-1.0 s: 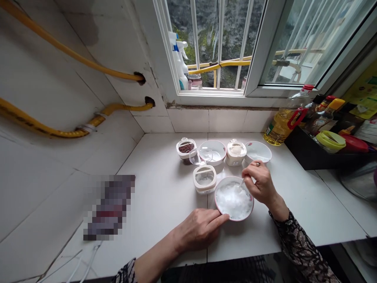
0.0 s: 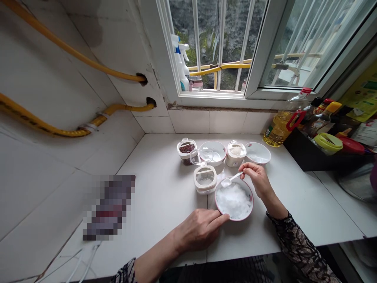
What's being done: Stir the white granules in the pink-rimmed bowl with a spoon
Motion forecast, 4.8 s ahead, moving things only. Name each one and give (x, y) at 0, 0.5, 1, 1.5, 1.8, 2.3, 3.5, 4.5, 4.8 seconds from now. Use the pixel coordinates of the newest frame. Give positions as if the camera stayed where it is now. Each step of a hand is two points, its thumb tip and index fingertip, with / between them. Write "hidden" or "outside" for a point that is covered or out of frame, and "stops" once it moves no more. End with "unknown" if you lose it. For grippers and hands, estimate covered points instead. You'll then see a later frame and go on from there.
small white plastic spoon: (232, 178) (212, 176) (235, 187) (236, 185) (236, 183) (216, 174) (236, 184) stops
right hand: (242, 169)/(239, 171) (231, 179)/(220, 180) (241, 177)/(237, 183) (245, 174)/(241, 178) (245, 172)/(241, 176) (231, 174)/(224, 174) (245, 172)/(241, 176) (242, 174)/(238, 179) (239, 177)/(234, 183)

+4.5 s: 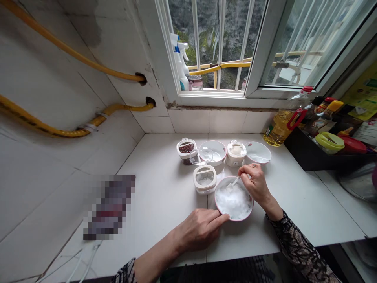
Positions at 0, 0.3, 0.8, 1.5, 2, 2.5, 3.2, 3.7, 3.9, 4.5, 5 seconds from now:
small white plastic spoon: (235, 182) (234, 183) (236, 181) (230, 173) (233, 184) (236, 182) (219, 174) (233, 186) (237, 182) (235, 181) (212, 178)
right hand: (242, 174)/(238, 179) (239, 177)/(235, 183) (246, 170)/(243, 174) (246, 169)/(239, 170) (240, 175)/(235, 181) (245, 171)/(242, 175) (237, 174)/(228, 176) (239, 178)/(234, 185) (246, 173)/(242, 178) (245, 170)/(243, 173) (230, 178)/(220, 181)

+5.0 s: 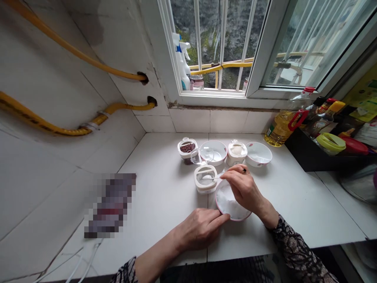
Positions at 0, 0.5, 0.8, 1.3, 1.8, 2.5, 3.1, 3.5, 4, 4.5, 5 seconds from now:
small white plastic spoon: (213, 178) (233, 189) (238, 183) (237, 182) (229, 173) (235, 179) (232, 182) (234, 183) (234, 175) (222, 173) (233, 187)
right hand: (231, 178)/(220, 181) (240, 179)/(236, 186) (245, 174)/(241, 180) (245, 174)/(241, 179) (242, 167)/(238, 168) (243, 174)/(238, 179) (239, 176)/(233, 180) (242, 175)/(237, 181) (245, 167)/(242, 169) (238, 174)/(230, 175) (239, 180)/(235, 186)

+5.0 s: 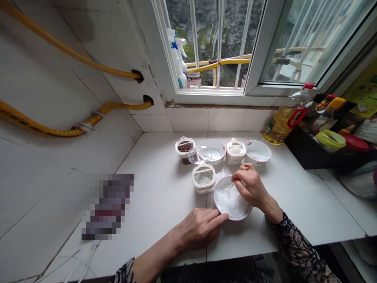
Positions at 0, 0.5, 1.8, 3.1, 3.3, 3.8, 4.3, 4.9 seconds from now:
small white plastic spoon: (232, 186) (235, 181) (227, 186) (215, 173) (216, 175) (237, 193) (238, 184) (238, 182)
right hand: (238, 179)/(234, 185) (246, 170)/(242, 175) (236, 179)/(229, 185) (232, 173)/(225, 175) (236, 175)/(226, 177) (242, 184)/(239, 191) (245, 177)/(239, 182) (246, 172)/(242, 177)

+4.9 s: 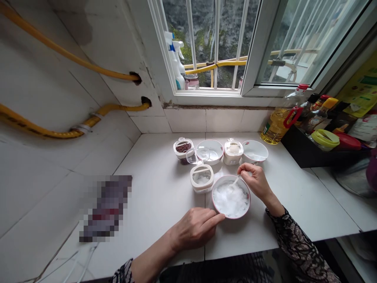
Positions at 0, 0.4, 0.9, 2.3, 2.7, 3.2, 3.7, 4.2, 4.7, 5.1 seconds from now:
small white plastic spoon: (236, 182) (233, 182) (231, 184) (207, 180) (234, 178) (231, 181) (227, 174) (209, 181) (227, 183) (230, 181)
left hand: (212, 220)/(224, 218) (211, 217)/(216, 220) (215, 215)/(220, 214) stops
right hand: (243, 171)/(239, 176) (240, 175)/(235, 179) (237, 177)/(233, 182) (222, 177)/(214, 182) (240, 171)/(236, 177) (241, 172)/(236, 175) (239, 168)/(235, 168) (224, 178)/(214, 183) (233, 177)/(230, 181) (241, 171)/(236, 174)

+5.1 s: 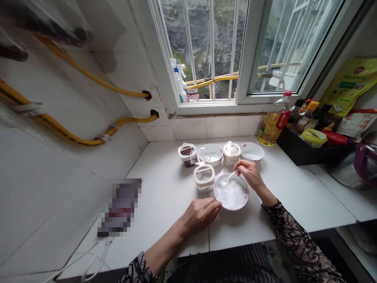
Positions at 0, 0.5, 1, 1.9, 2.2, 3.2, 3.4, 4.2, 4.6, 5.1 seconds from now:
small white plastic spoon: (229, 178) (231, 176) (212, 170) (227, 179) (230, 179) (231, 177) (229, 174) (229, 173) (228, 181) (231, 178)
right hand: (239, 168)/(235, 171) (239, 167)/(236, 169) (224, 168)/(219, 170) (235, 171)/(230, 175) (237, 170)/(233, 174) (239, 167)/(236, 170) (238, 166)/(235, 167) (237, 167)/(233, 171) (234, 172)/(230, 177) (239, 168)/(236, 172)

